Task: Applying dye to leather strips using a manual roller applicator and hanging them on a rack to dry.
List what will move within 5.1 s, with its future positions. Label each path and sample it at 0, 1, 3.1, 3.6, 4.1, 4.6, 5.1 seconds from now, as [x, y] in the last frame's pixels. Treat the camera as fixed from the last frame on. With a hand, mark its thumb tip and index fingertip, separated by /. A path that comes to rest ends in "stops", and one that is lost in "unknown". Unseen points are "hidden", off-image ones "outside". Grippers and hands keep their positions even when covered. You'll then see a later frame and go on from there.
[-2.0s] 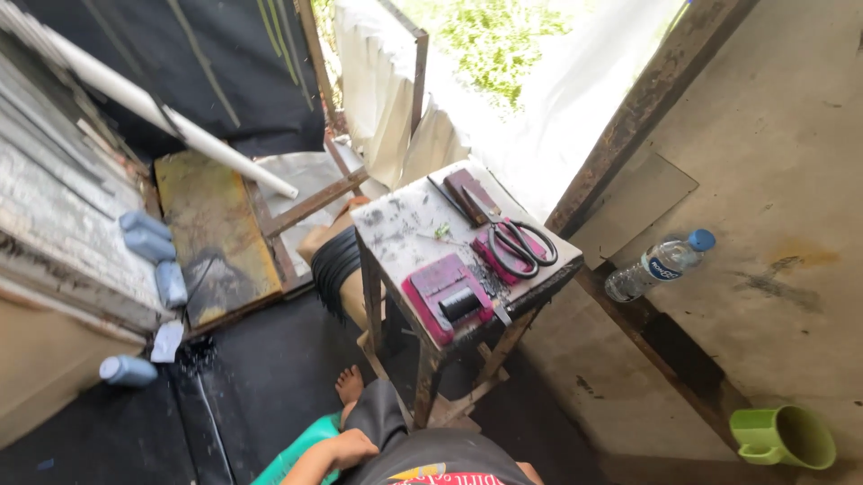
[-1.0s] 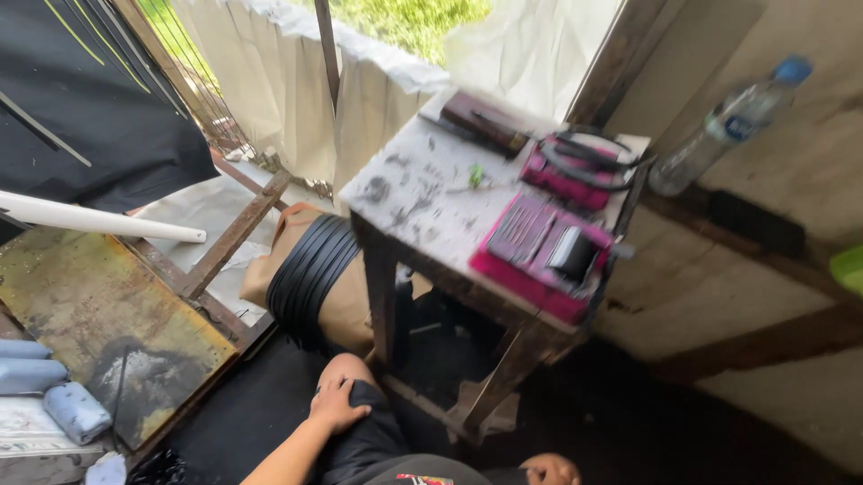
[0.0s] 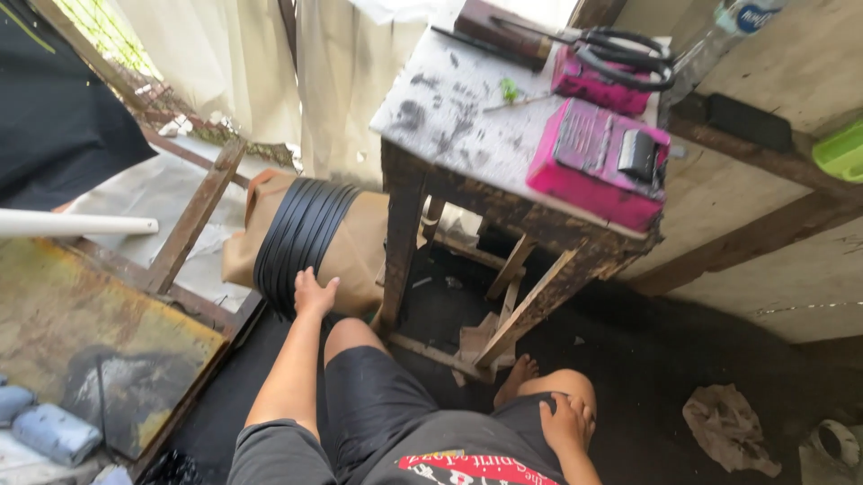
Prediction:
black leather strip: hidden hidden [461, 276] [436, 267] [436, 282] [449, 364] [520, 353]
left hand: [336, 277]/[309, 268] [320, 274]/[304, 269] [322, 202]/[336, 188] [289, 207]/[302, 186] [257, 210]/[253, 203] [185, 358]/[169, 381] [505, 370]/[513, 334]
right hand: [544, 401]/[551, 394] [540, 393]/[547, 391] [652, 381]/[659, 415] unknown

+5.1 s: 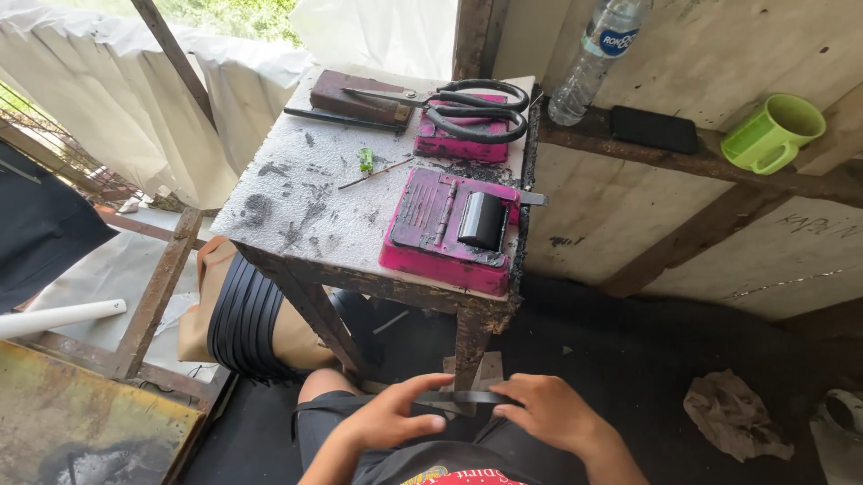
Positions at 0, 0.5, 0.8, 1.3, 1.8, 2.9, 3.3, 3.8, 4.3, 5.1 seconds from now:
black leather strip: [461, 396] [469, 380] [479, 360] [473, 358] [469, 357] [331, 259] [307, 181] [355, 175] [425, 196] [412, 195]
left hand: [441, 420]/[452, 377] [440, 392]/[451, 375] [432, 386]/[435, 361] [417, 377]/[423, 360] [405, 372]/[413, 351] [212, 270]/[231, 260] [223, 168]/[231, 162] [330, 181]/[338, 146] [394, 187]/[397, 187] [376, 186]/[376, 183]
right hand: [498, 409]/[487, 392] [514, 391]/[506, 371] [548, 358]/[549, 320] [556, 353]/[577, 298] [553, 357]/[555, 335] [544, 247]/[539, 224] [497, 198]/[494, 192] [488, 191]/[480, 185] [485, 201]/[475, 194] [482, 205]/[464, 197]

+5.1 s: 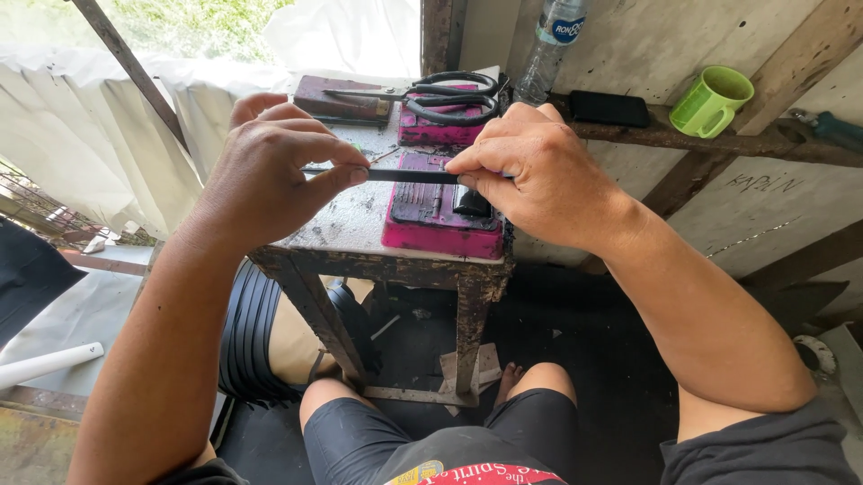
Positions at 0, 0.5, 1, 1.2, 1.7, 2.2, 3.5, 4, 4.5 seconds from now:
black leather strip: [402, 175] [409, 179] [466, 184] [498, 188] [483, 184] [419, 178] [499, 185] [429, 180] [455, 185]
left hand: [368, 170]/[366, 168] [381, 174]/[379, 176] [443, 181]/[443, 177] [468, 185]/[466, 182] [476, 185]/[476, 179] [383, 181]/[386, 171] [482, 184]/[478, 184] [397, 180]/[396, 175] [426, 185]/[428, 179]
right hand: [467, 178]/[449, 171] [478, 184]/[459, 176] [538, 189]/[530, 190] [561, 196]/[557, 192] [500, 174]/[485, 174] [501, 174]/[478, 179] [524, 187]/[512, 176] [511, 179]/[490, 178] [547, 181]/[519, 188]

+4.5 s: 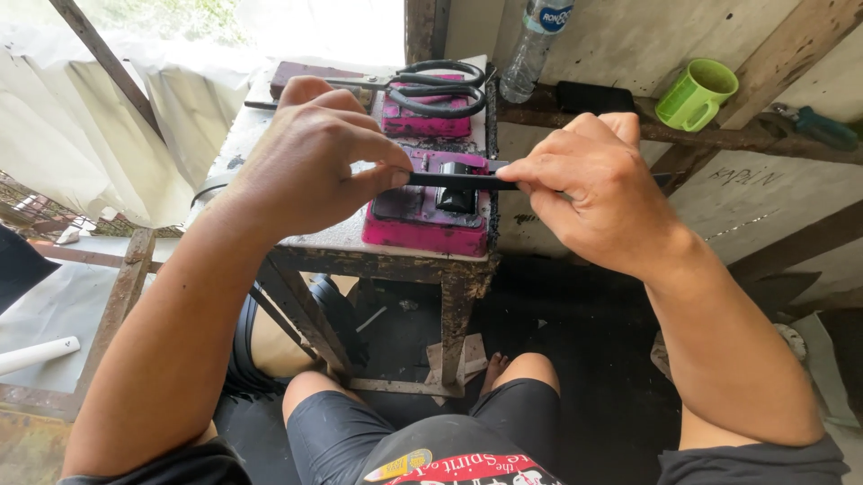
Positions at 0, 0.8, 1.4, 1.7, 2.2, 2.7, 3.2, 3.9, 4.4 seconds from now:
black leather strip: [438, 179] [486, 180] [408, 174] [418, 180] [492, 186] [482, 181] [406, 170] [472, 181] [515, 185]
left hand: [408, 179]/[411, 173] [471, 175]/[465, 176] [370, 179]/[369, 168] [381, 184]/[378, 177] [452, 186]/[450, 182] [467, 177]/[462, 178] [360, 172]/[358, 168] [421, 177]/[422, 176] [461, 172]/[456, 181]
right hand: [533, 176]/[504, 183] [515, 182]/[500, 172] [494, 169]/[466, 175] [509, 169]/[475, 181] [576, 174]/[546, 186] [514, 175]/[485, 173] [499, 166]/[471, 174] [558, 174]/[533, 184] [597, 181]/[569, 184]

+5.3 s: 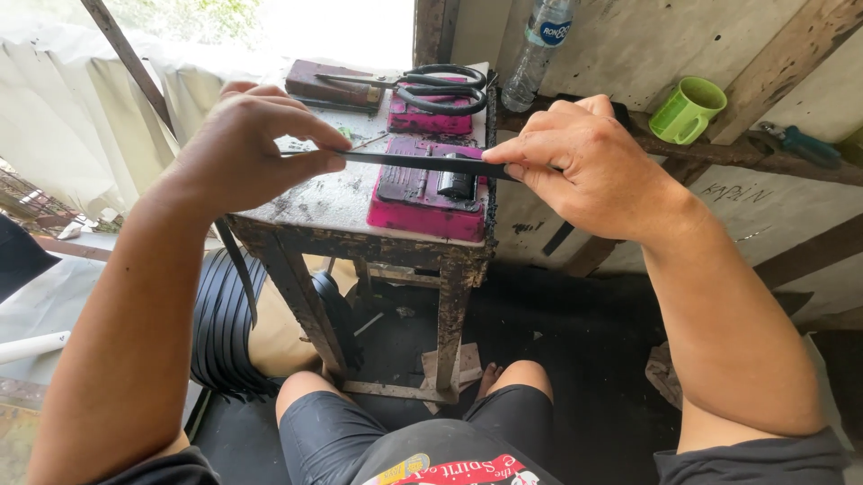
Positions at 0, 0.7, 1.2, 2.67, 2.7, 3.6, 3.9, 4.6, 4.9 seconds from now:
black leather strip: [411, 162] [418, 167] [502, 177] [443, 162] [439, 161] [488, 176] [517, 180] [521, 176] [496, 174]
left hand: [342, 166]/[347, 152] [354, 161]/[354, 158] [437, 167]/[436, 165] [398, 163]/[402, 154] [389, 161]/[392, 153] [434, 173]/[432, 168] [463, 174]/[458, 172] [479, 166]/[475, 162] [466, 171]/[473, 163]
right hand: [517, 168]/[487, 168] [525, 168]/[493, 174] [598, 182]/[577, 186] [526, 172]/[494, 169] [525, 172]/[493, 170] [576, 175]/[547, 180] [598, 182]/[575, 185] [582, 168]/[548, 165] [535, 176]/[509, 166]

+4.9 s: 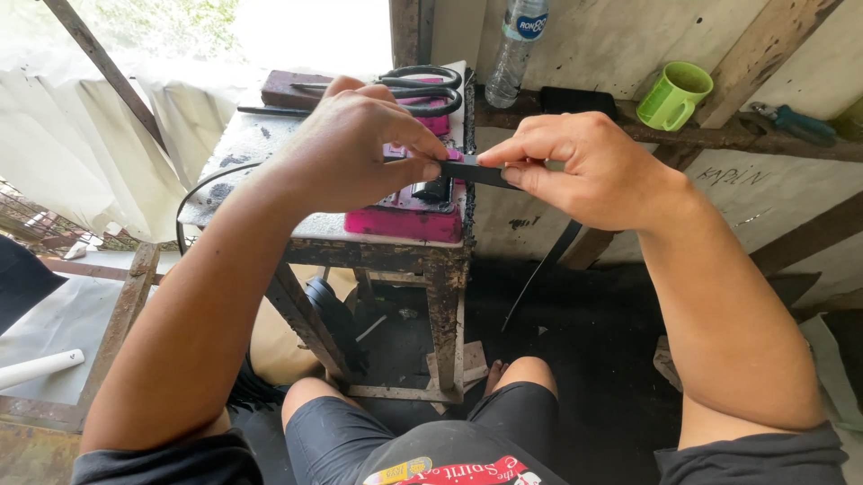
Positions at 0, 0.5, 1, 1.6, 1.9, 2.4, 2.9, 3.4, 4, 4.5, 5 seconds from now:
black leather strip: [469, 172] [399, 167] [441, 171] [499, 174] [512, 167] [484, 166] [409, 162] [410, 167] [496, 168] [510, 159] [477, 155]
left hand: [439, 171]/[447, 162] [340, 163]/[342, 166] [384, 167]/[386, 167] [443, 165]/[439, 165] [454, 155]/[451, 154] [451, 165]/[453, 154] [338, 162]/[341, 162] [343, 165]/[344, 168] [429, 162]/[426, 159] [447, 152]/[445, 147] [448, 157]/[444, 146]
right hand: [508, 173]/[481, 163] [492, 165]/[456, 171] [527, 167]/[497, 174] [577, 170]/[554, 174] [588, 159]/[557, 154] [523, 161]/[495, 155] [501, 159]/[472, 162] [501, 161]/[475, 166] [582, 166]/[561, 162] [593, 154]/[559, 148] [516, 146]/[489, 150]

